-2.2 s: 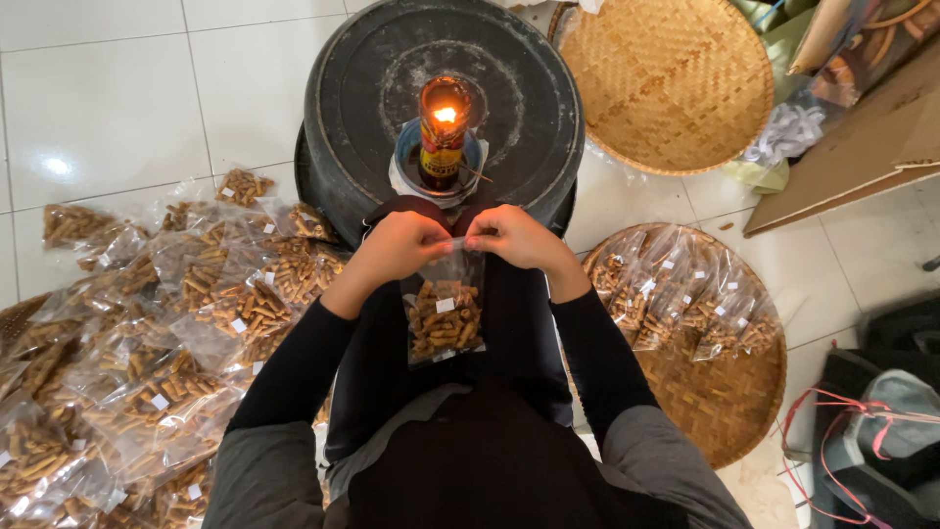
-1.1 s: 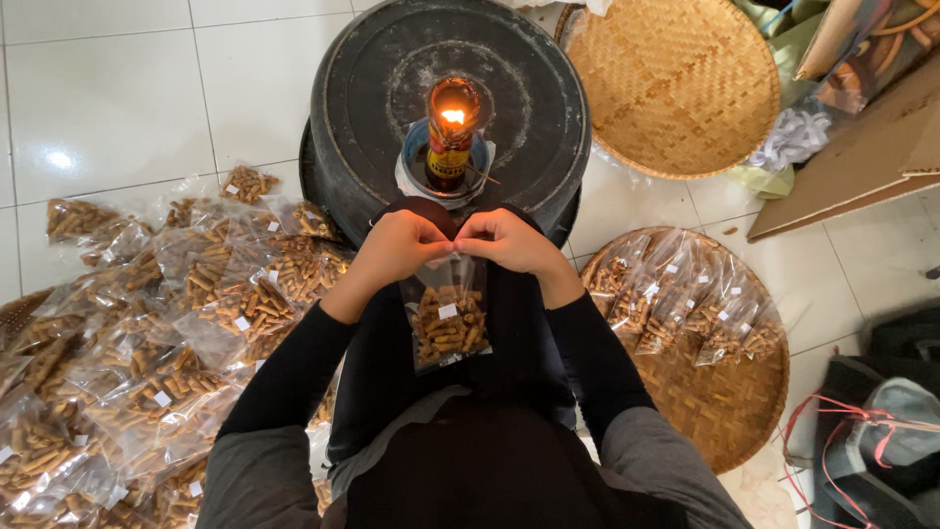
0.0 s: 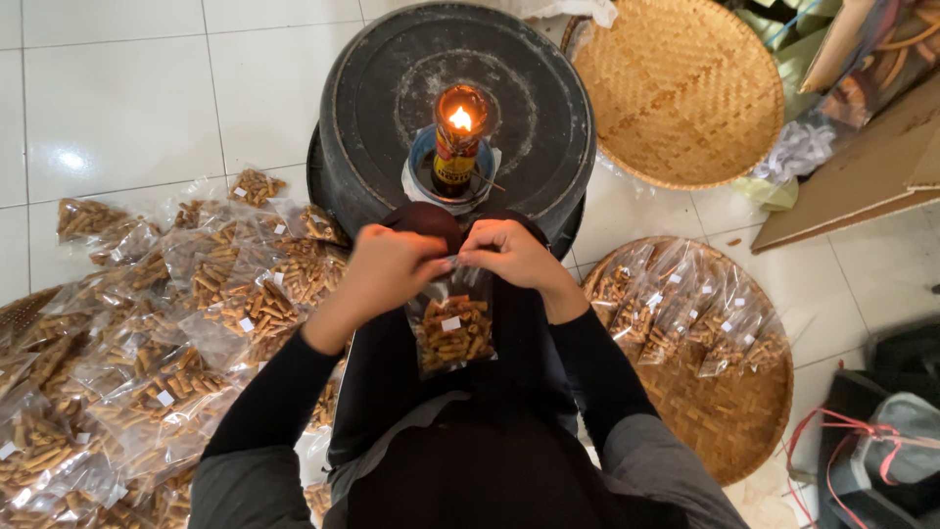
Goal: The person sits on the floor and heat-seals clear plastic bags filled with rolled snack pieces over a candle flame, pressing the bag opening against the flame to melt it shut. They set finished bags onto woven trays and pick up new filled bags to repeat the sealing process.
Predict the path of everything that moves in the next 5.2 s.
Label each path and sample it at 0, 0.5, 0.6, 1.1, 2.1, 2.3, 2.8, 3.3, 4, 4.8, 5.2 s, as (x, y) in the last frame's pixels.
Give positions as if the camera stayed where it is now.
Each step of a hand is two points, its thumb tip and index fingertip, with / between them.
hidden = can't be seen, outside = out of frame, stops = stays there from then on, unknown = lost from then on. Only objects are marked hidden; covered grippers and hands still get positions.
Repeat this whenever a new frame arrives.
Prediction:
clear plastic bag of rolled snacks: (451, 323) (451, 323) (450, 325) (448, 324) (465, 235) (465, 223) (465, 205) (465, 202) (469, 196) (473, 189) (476, 187)
left hand: (441, 263)/(431, 256) (446, 265)/(443, 269) (444, 267)/(440, 270) (432, 272)/(439, 275) (451, 163)/(445, 166) (444, 157)/(438, 161) (433, 141)/(429, 150) (434, 136)/(431, 145) (432, 133)/(431, 142) (432, 129)/(421, 121) (433, 128)/(421, 117)
right hand: (467, 259)/(466, 261) (458, 266)/(459, 262) (456, 269)/(458, 265) (470, 271)/(471, 270) (486, 162)/(476, 166) (480, 150)/(476, 156) (472, 131)/(470, 139) (473, 127)/(471, 136) (480, 124)/(477, 131) (491, 116)/(489, 123) (497, 114)/(495, 123)

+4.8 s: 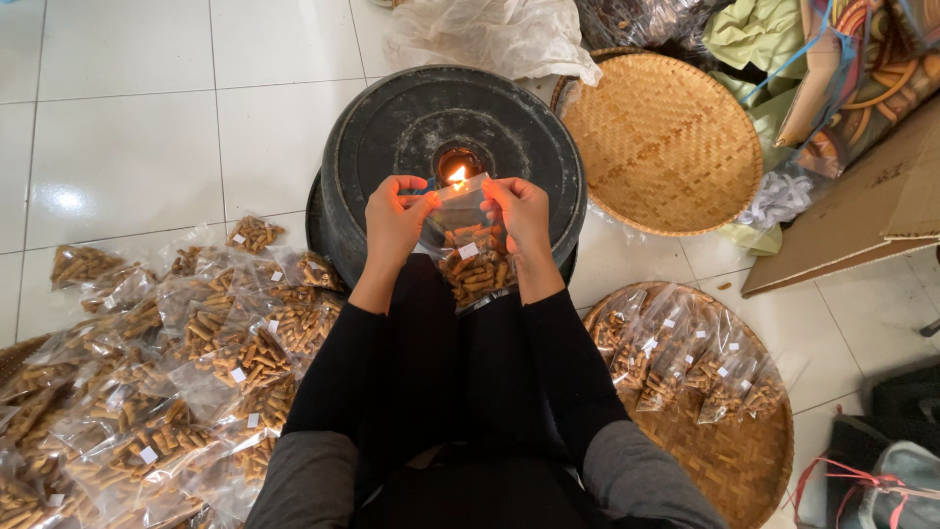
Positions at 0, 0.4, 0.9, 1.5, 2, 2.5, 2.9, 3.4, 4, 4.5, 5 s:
clear plastic bag of rolled snacks: (472, 250) (475, 248) (478, 244) (486, 243) (493, 243) (499, 241) (506, 241) (520, 244) (520, 244) (512, 243) (491, 246)
left hand: (433, 194)/(422, 185) (434, 193)/(422, 182) (431, 195)/(421, 181) (435, 194)/(419, 178) (443, 192)/(417, 181) (446, 193)/(419, 187) (458, 190)/(427, 186) (473, 192)/(444, 188) (473, 194)/(444, 192) (461, 197)/(433, 196) (435, 205)/(405, 205)
right hand: (489, 181)/(488, 186) (495, 179)/(493, 186) (500, 177)/(498, 185) (512, 179)/(511, 186) (522, 179)/(520, 186) (530, 179)/(530, 185) (540, 179)/(539, 184) (553, 182)/(552, 187) (553, 181)/(553, 186) (545, 179)/(543, 185) (519, 177)/(516, 184)

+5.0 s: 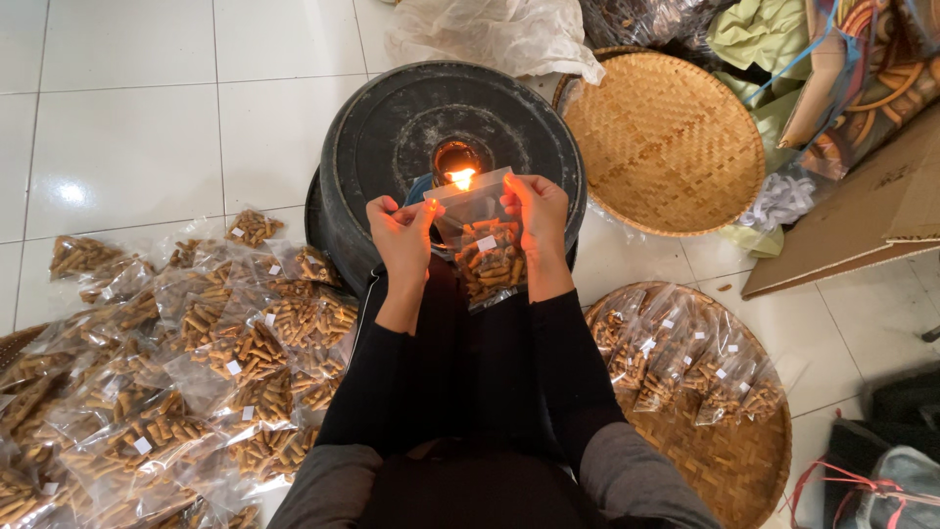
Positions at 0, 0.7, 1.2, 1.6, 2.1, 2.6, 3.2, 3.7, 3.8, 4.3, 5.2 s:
clear plastic bag of rolled snacks: (485, 244) (470, 250) (463, 255) (451, 272) (464, 319) (479, 326) (470, 332) (455, 343) (453, 340) (447, 329) (266, 325)
left hand: (428, 202)/(399, 203) (409, 216)/(380, 220) (400, 224)/(370, 229) (391, 239)/(363, 245) (424, 303)/(392, 315) (431, 328)/(397, 348) (425, 331)/(391, 354) (418, 331)/(383, 349) (414, 330)/(379, 345) (420, 300)/(393, 276) (201, 340)/(216, 325)
right hand: (514, 176)/(510, 182) (490, 181)/(489, 188) (482, 188)/(479, 192) (478, 208)/(475, 211) (529, 301)/(538, 277) (442, 387)/(440, 307) (521, 330)/(544, 288) (474, 330)/(483, 307) (482, 319)/(485, 302) (512, 276)/(471, 273) (613, 319)/(589, 305)

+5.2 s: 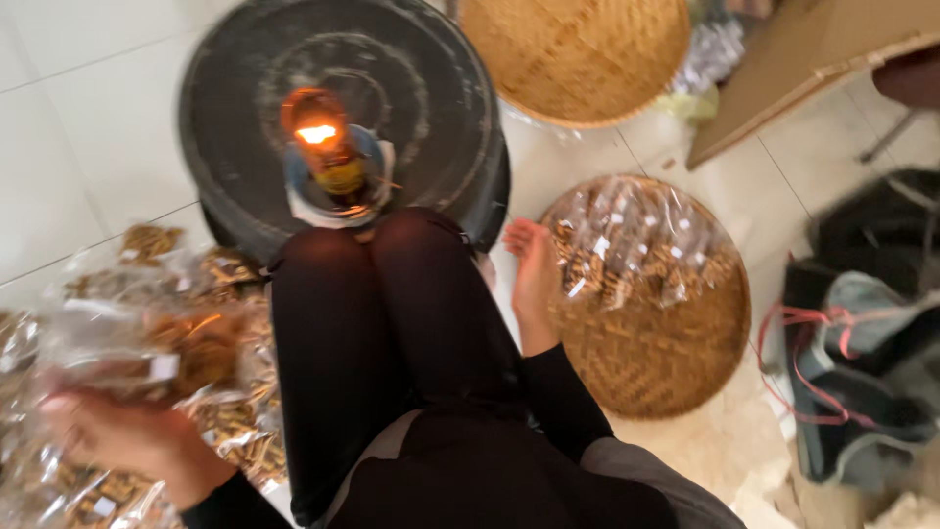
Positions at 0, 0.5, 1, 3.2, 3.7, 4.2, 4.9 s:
clear plastic bag of rolled snacks: (154, 353) (193, 351) (333, 307) hidden hidden hidden (140, 409)
clear plastic bag of rolled snacks: (624, 267) (624, 267) (624, 267) (624, 267) (640, 249) (648, 240) (450, 329)
left hand: (70, 396)/(90, 371) (170, 360)/(171, 356) (281, 334)/(281, 333) unknown
right hand: (544, 233)/(517, 225) (596, 279)/(582, 280) (475, 282)/(469, 246) (582, 242)/(580, 245) (634, 246)/(645, 247) (649, 251)/(653, 253) (514, 310)/(456, 247)

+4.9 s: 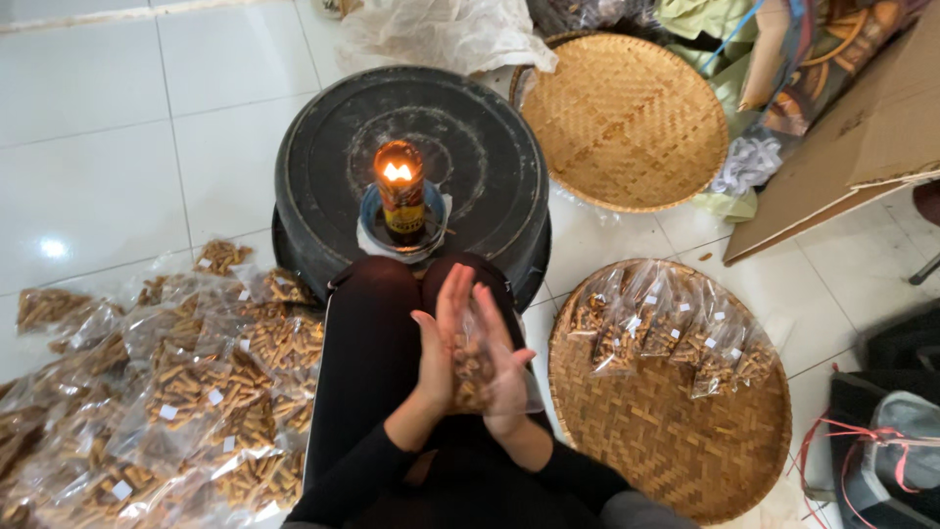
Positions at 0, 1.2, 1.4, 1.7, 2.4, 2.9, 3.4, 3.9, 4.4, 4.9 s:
clear plastic bag of rolled snacks: (473, 364) (441, 371) (432, 372) (420, 370) (411, 372) (408, 363) (406, 364) (404, 365) (397, 368) (396, 364)
left hand: (421, 322)/(463, 277) (419, 344)/(422, 320) (418, 335)/(405, 325) (394, 324)/(390, 326) (396, 335)/(386, 313) (383, 312)/(376, 310) (402, 305)/(402, 301) (398, 304)/(398, 304) stops
right hand: (539, 342)/(491, 282) (488, 334)/(478, 338) (471, 328)/(462, 325) (469, 313)/(467, 315) (452, 322)/(449, 303) (442, 300)/(443, 302) (433, 298)/(437, 301) (410, 300)/(411, 299) (418, 296)/(420, 297) (444, 288)/(445, 289)

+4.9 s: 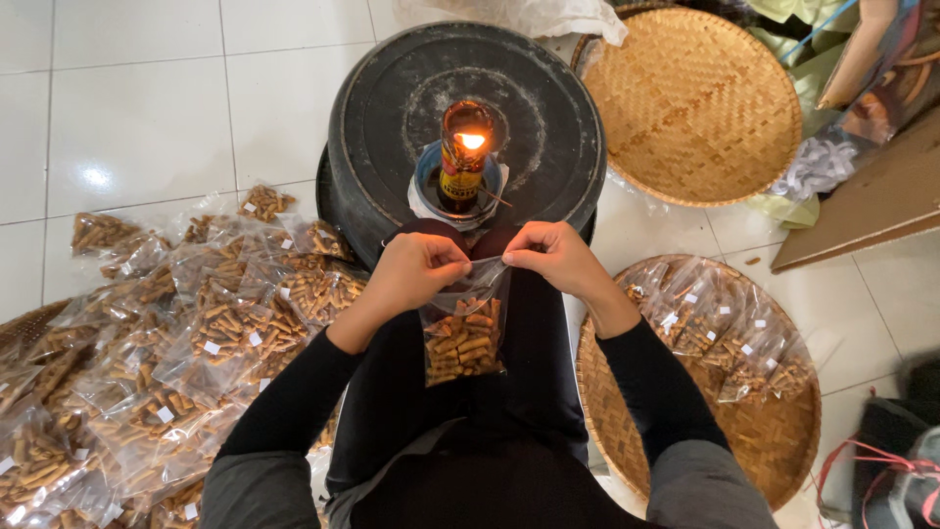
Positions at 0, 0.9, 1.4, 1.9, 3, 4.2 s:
clear plastic bag of rolled snacks: (464, 325) (455, 330) (454, 329) (460, 332) (451, 253) (458, 215)
left hand: (463, 268)/(461, 266) (427, 276)/(422, 278) (403, 269)/(397, 271) (471, 271)/(463, 274) (437, 181)/(440, 187) (433, 146)/(442, 156)
right hand: (510, 256)/(511, 258) (472, 262)/(473, 264) (475, 264)/(477, 265) (482, 264)/(479, 264) (475, 180)/(471, 179) (483, 140)/(480, 146)

